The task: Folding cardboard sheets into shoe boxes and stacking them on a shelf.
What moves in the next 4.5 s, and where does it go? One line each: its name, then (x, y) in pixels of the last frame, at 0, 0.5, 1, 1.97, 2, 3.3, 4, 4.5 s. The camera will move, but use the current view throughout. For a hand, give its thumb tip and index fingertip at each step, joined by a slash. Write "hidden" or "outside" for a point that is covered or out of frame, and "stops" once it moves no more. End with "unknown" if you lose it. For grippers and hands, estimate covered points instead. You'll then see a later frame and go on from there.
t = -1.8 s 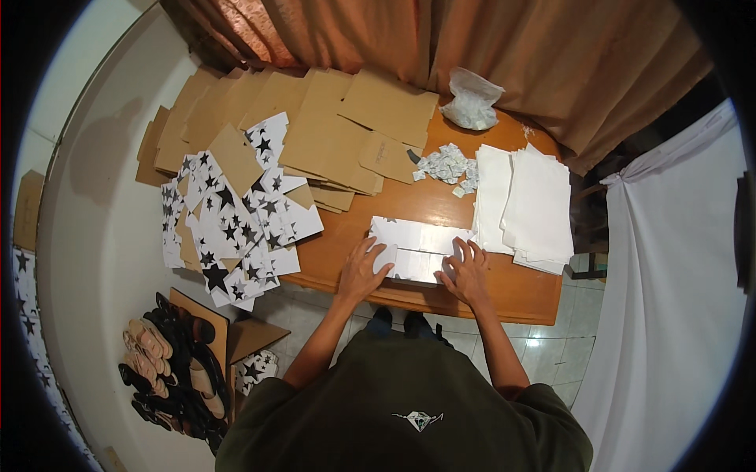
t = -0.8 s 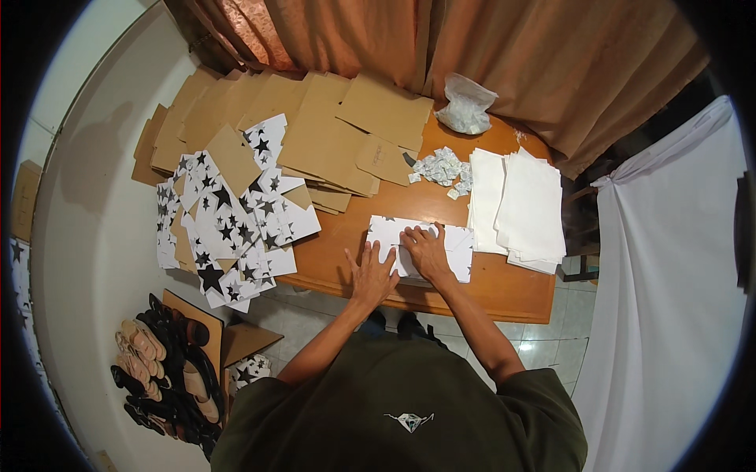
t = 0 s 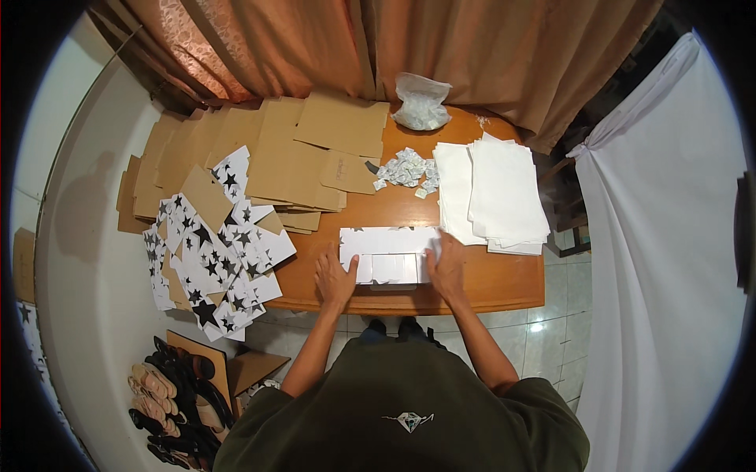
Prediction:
white shoe box with black stars: (390, 256) (400, 228) (398, 204) (387, 247) (384, 248) (392, 245) (392, 244) (392, 235)
left hand: (360, 259)/(339, 243) (357, 243)/(337, 227) (339, 237)/(327, 220) (336, 227)/(332, 225) (338, 228)/(334, 227) (346, 256)/(338, 251) (343, 259)/(339, 233) (344, 202)/(341, 203)
right hand: (428, 251)/(439, 230) (448, 237)/(462, 226) (474, 220)/(464, 219) (437, 249)/(444, 231) (437, 244)/(446, 228) (436, 245)/(447, 230) (432, 260)/(436, 234) (441, 203)/(447, 193)

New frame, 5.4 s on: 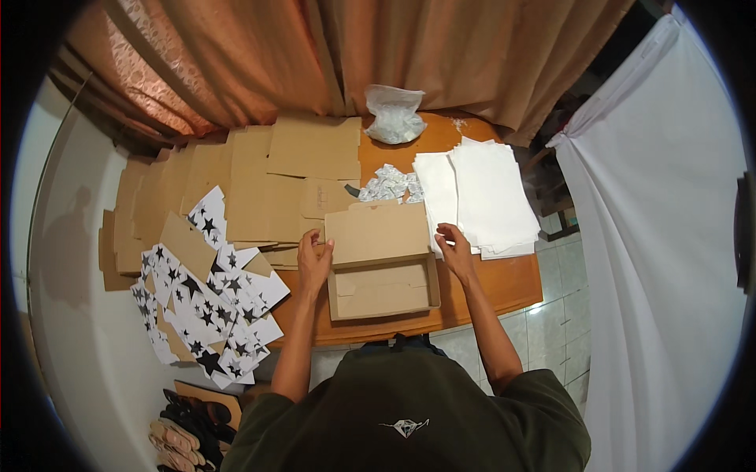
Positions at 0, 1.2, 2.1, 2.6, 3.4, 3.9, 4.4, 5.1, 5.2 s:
white tissue paper sheet: (493, 196) (493, 196) (487, 198) (495, 190) (513, 231) (459, 288) (456, 269) (385, 270) (377, 277)
left hand: (331, 243)/(319, 232) (484, 245)/(468, 240) (456, 221)/(445, 211) (462, 200)/(458, 199) (494, 235)/(491, 229) (389, 307)/(381, 297) (401, 358)/(381, 298) (310, 268)/(297, 257) (304, 262)/(290, 249)
right hand: (437, 236)/(440, 225) (520, 250)/(525, 236) (495, 223)/(508, 208) (500, 216)/(511, 205) (526, 198)/(526, 192) (493, 213)/(490, 211) (466, 219)/(462, 210) (452, 216)/(449, 216) (443, 232)/(443, 233)

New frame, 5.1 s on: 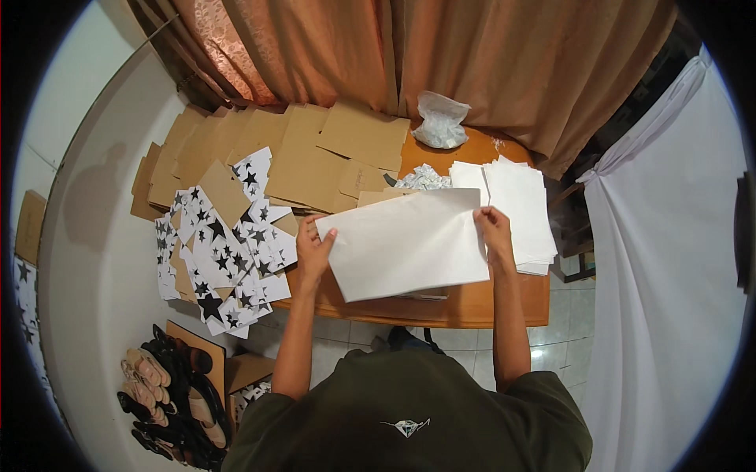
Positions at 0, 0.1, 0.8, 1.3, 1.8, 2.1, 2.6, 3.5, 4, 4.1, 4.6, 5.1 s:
white shoe box with black stars: (387, 197) (387, 197) (387, 197) (387, 197) (387, 197) (387, 197) (375, 218) (370, 236) stops
white tissue paper sheet: (404, 243) (395, 251) (403, 261) (401, 259) (398, 270) (398, 273) (378, 270) (375, 268) (370, 264) stops
left hand: (335, 231)/(326, 219) (331, 225)/(321, 211) (347, 232)/(336, 213) (388, 281)/(391, 261) (384, 294)/(389, 258) (379, 298)/(386, 256) (364, 296)/(364, 254) (366, 281)/(359, 257) (422, 238)/(418, 223) (430, 234)/(426, 219) (437, 215)/(429, 207) (431, 217)/(423, 218)
right hand: (475, 212)/(473, 213) (464, 228)/(464, 231) (462, 252)/(466, 252) (415, 280)/(416, 262) (414, 282)/(415, 259) (422, 280)/(415, 261) (406, 274)/(395, 255) (400, 270)/(395, 255) (437, 238)/(442, 226) (443, 234)/(447, 223) (434, 216)/(436, 208) (433, 215)/(435, 209)

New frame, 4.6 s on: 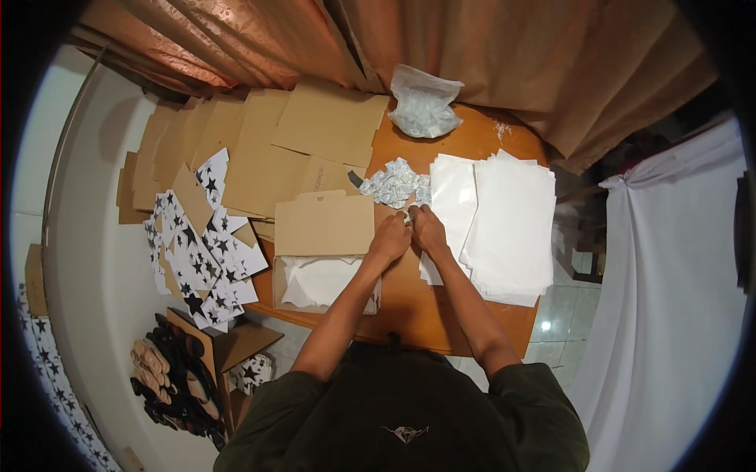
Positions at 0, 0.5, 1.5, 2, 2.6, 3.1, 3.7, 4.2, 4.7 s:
white shoe box with black stars: (325, 253) (325, 253) (325, 253) (325, 253) (331, 257) (318, 266) (313, 295) (328, 284) (328, 282)
small silica gel packet: (408, 217) (404, 220) (330, 280) (326, 282) (322, 286) (322, 286) hidden hidden hidden
left hand: (408, 226)/(401, 214) (406, 222)/(400, 220) (330, 278)/(327, 270) (320, 265)/(319, 246) (311, 212)/(307, 189) (300, 223)/(294, 203) (287, 283)/(279, 270) (299, 287)/(286, 270) (306, 295)/(292, 276)
right hand: (409, 223)/(412, 213) (408, 222)/(410, 214) (339, 276)/(338, 270) (337, 265)/(343, 252) (358, 210)/(370, 185) (355, 219)/(364, 203) (362, 278)/(362, 266) (373, 291)/(383, 274) (362, 300)/(382, 277)

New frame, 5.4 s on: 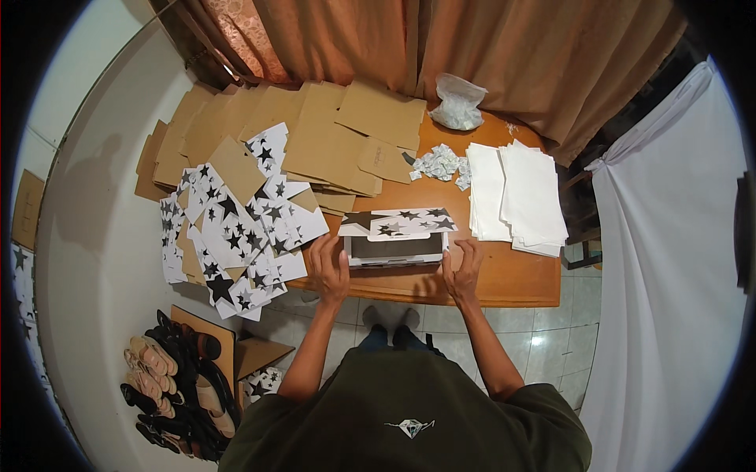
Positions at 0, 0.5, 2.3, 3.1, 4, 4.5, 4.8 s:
left hand: (345, 251)/(338, 237) (381, 256)/(384, 233) (391, 264)/(393, 257) stops
right hand: (445, 251)/(457, 240) (404, 251)/(405, 235) (409, 268)/(401, 255) stops

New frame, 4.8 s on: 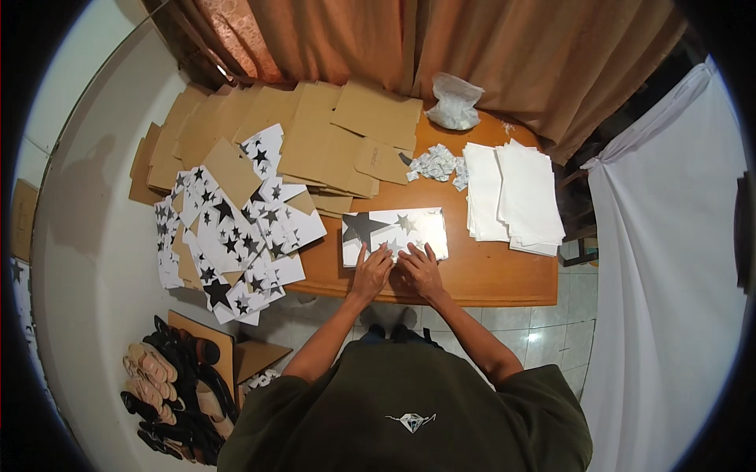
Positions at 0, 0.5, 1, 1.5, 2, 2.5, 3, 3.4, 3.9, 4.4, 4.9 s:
white shoe box with black stars: (395, 237) (394, 237) (389, 238) (389, 263) (331, 383) outside hidden hidden hidden hidden hidden
left hand: (391, 266)/(391, 260) (410, 279)/(405, 277) (443, 275)/(413, 267) (411, 292)/(371, 296) (376, 404)/(338, 424) outside unknown
right hand: (406, 269)/(399, 258) (447, 221)/(446, 209) (439, 216)/(430, 209) (429, 252)/(415, 231) (378, 345)/(351, 331) outside unknown

